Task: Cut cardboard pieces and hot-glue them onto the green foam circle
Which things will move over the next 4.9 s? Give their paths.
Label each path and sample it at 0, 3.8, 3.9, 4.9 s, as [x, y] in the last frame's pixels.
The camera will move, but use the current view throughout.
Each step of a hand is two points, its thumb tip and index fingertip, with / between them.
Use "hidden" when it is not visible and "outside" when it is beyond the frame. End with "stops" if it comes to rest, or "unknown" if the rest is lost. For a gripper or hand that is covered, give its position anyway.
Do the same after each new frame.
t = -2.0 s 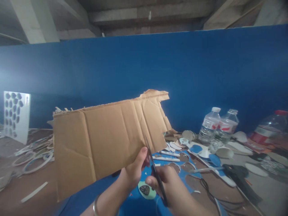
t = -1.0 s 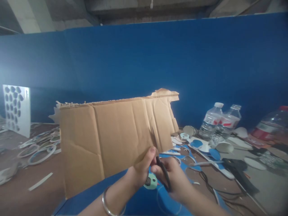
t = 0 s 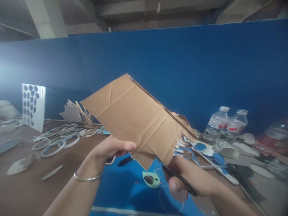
large brown cardboard sheet: [137, 120] [162, 112] [163, 116] [177, 146]
black-handled scissors: [166, 169] [164, 159] [164, 159] [167, 147]
left hand: [133, 146]/[124, 153] [159, 141]/[159, 143] unknown
right hand: [168, 185]/[172, 181] [166, 165]/[164, 174] [167, 165]/[164, 174] [173, 142]/[160, 161]

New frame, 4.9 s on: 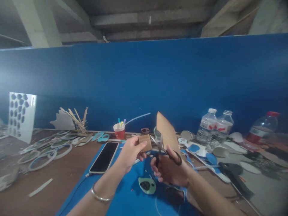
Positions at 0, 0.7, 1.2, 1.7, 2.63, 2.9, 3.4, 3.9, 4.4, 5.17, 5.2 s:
black-handled scissors: [161, 151] [157, 162] [158, 162] [159, 160] [160, 158] [160, 157] [161, 156] [159, 160] stops
small cardboard piece: [145, 143] [147, 143] [146, 142] [147, 144] [150, 147] [150, 147] [147, 145] [145, 145] [145, 146] [147, 143] [147, 143]
left hand: [148, 142]/[148, 140] [149, 142]/[149, 142] [148, 143]/[149, 143] [149, 144]/[150, 146] [153, 146]/[152, 149] [152, 146]/[153, 148] [149, 145]/[152, 143] [148, 146]/[151, 146] [150, 145]/[151, 148] stops
right hand: [166, 146]/[155, 166] [154, 165]/[153, 175] [152, 164]/[156, 174] unknown

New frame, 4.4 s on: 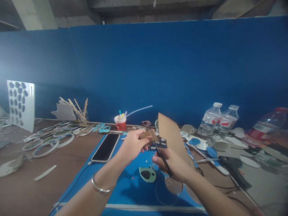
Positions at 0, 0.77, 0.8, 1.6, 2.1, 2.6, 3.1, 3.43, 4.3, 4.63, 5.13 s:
small cardboard piece: [147, 137] [149, 135] [148, 135] [148, 134] [149, 136] [151, 140] [148, 136] [151, 137] [152, 139] [154, 142] [146, 134]
left hand: [152, 137]/[152, 139] [151, 136]/[152, 140] [151, 136]/[152, 140] [151, 137]/[150, 142] [152, 138]/[151, 145] [153, 140]/[152, 147] [148, 135]/[149, 140] [150, 137]/[151, 144] [151, 139]/[150, 149] [154, 141]/[153, 150] [147, 135]/[148, 142]

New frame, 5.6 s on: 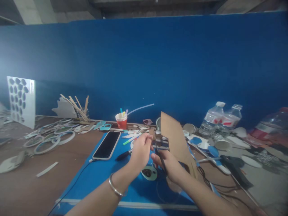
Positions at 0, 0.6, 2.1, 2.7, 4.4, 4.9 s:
large brown cardboard sheet: [176, 142] [176, 142] [176, 142] [176, 142] hidden [92, 142]
black-handled scissors: [158, 153] [158, 152] [160, 149] [157, 162] hidden [131, 132]
small cardboard piece: [152, 134] [151, 133] [155, 144] [154, 165] [125, 162] [125, 162]
left hand: [151, 136]/[153, 142] [151, 137]/[152, 146] [155, 142]/[156, 151] [154, 155]/[155, 164] unknown
right hand: [150, 154]/[154, 160] [151, 154]/[156, 162] [152, 153]/[163, 166] [151, 165]/[161, 181] unknown

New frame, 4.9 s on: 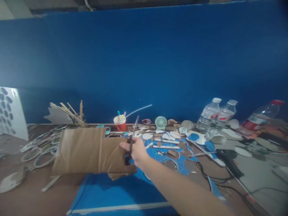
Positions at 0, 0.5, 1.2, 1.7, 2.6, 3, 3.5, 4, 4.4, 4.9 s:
large brown cardboard sheet: [94, 152] [91, 159] stops
black-handled scissors: [132, 139] [175, 142] [174, 150] [191, 142] [184, 145] [181, 145] [181, 145] [177, 150] stops
small cardboard piece: [128, 167] [128, 167] [128, 167] [128, 167] [128, 167] [138, 163] [151, 158] [164, 153] [167, 155] [164, 150]
narrow cardboard strip: hidden hidden hidden hidden [144, 144] [155, 155] [155, 155] hidden hidden hidden
right hand: [119, 142]/[123, 145] [167, 140]/[168, 144] [173, 149]/[173, 149] [180, 141]/[182, 139] [174, 145]/[175, 143] [172, 147]/[172, 146] [171, 148]/[171, 145] [166, 152]/[167, 150] [168, 153]/[172, 158] [167, 151]/[168, 156]

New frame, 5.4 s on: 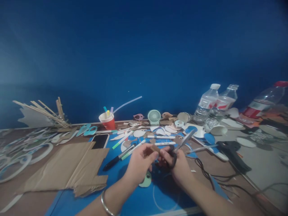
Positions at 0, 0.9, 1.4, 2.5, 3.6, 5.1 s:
black-handled scissors: [174, 152] [156, 163] stops
small cardboard piece: [155, 148] [148, 142] [148, 143] [150, 148] [152, 151] [153, 157]
left hand: [156, 150]/[156, 152] [150, 145]/[149, 151] [148, 146]/[149, 152] [149, 150]/[149, 159] [152, 153]/[152, 164] [150, 152]/[153, 163]
right hand: [159, 151]/[160, 158] [151, 171]/[153, 177] [151, 171]/[154, 178] [152, 173]/[160, 179] [151, 174]/[157, 179] [151, 174]/[154, 181]

